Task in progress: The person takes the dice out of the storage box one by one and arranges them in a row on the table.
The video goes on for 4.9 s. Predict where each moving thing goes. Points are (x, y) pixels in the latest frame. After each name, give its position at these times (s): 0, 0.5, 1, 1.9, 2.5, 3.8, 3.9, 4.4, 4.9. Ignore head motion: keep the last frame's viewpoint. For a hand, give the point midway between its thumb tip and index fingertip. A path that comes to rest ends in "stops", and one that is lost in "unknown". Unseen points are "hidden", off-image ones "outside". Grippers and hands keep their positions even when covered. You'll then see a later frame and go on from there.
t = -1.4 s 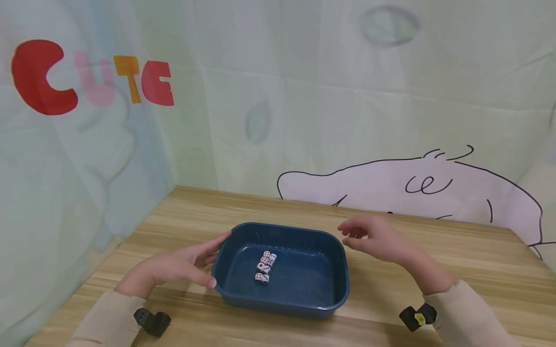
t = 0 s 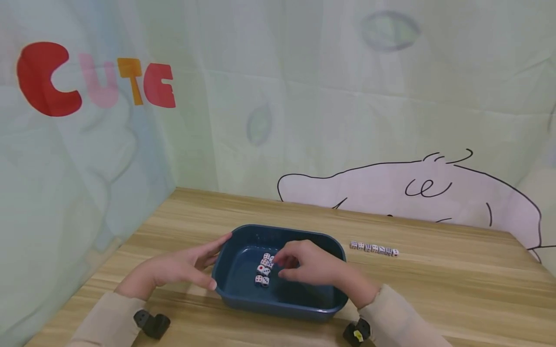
small white die: (266, 280) (266, 280) (265, 279) (265, 279) (269, 276) (363, 236) (371, 236) (398, 240) (403, 247)
right hand: (267, 268) (260, 274) (258, 275) (257, 278) (260, 275) (350, 237) (357, 236) (384, 241) (389, 247)

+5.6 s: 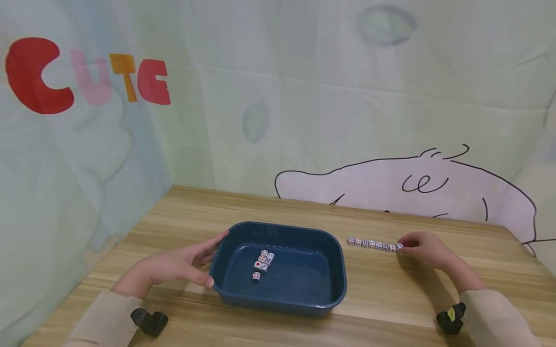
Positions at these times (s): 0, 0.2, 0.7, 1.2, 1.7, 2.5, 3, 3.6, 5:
right hand: (386, 247) (385, 248) (386, 249) (386, 249) (387, 233) (349, 228) (318, 236) (287, 246) (267, 252)

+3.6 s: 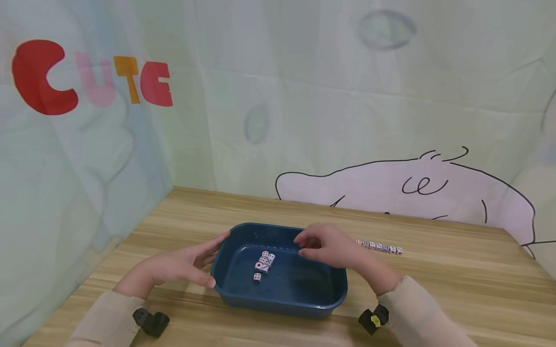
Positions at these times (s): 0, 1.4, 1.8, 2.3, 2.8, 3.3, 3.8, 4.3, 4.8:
small white die: (272, 256) (272, 256) (272, 256) (272, 256) (271, 255) (273, 258) (276, 260) (286, 244) (342, 232)
right hand: (288, 247) (268, 253) (267, 254) (266, 255) (263, 254) (264, 258) (266, 260) (278, 245) (331, 235)

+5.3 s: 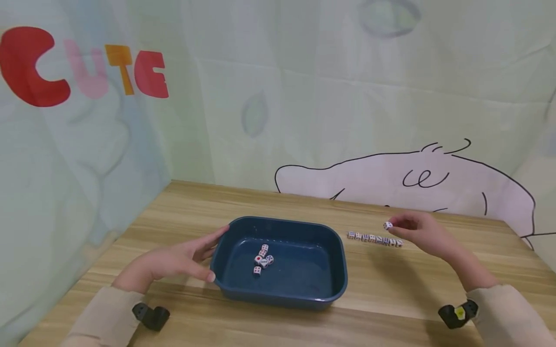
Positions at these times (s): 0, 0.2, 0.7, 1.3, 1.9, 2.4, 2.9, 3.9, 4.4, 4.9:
small white die: (387, 226) (399, 228) (409, 235) (408, 242) stops
right hand: (376, 227) (386, 229) (396, 236) (395, 241) (394, 244) (395, 244) (390, 229) (315, 225) (273, 241) (259, 254)

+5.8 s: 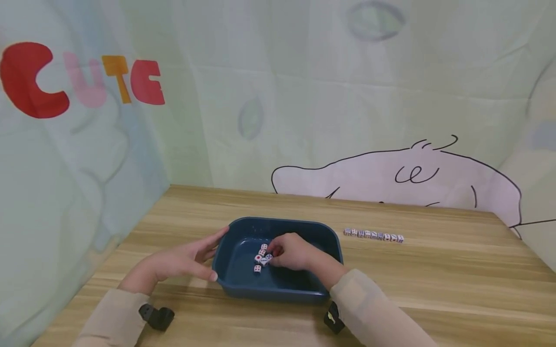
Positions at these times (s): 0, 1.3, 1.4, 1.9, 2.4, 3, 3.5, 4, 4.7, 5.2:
small white die: (268, 257) (297, 235) (305, 233) (345, 226) (380, 225) (406, 229) (408, 233) (408, 238) stops
right hand: (259, 257) (287, 236) (294, 234) (333, 227) (366, 225) (390, 230) (396, 234) (395, 238) (396, 238) (388, 225)

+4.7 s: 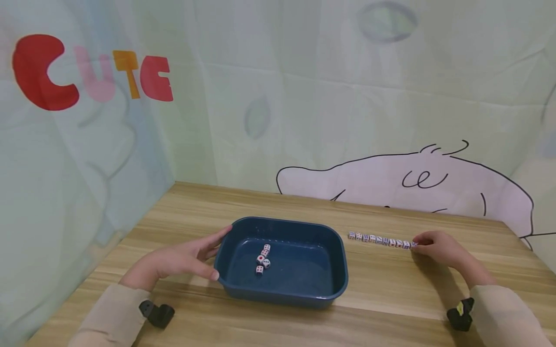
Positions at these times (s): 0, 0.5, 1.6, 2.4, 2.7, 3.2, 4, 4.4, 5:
right hand: (401, 243) (394, 230) (308, 235) (269, 256) (256, 263) (253, 266) stops

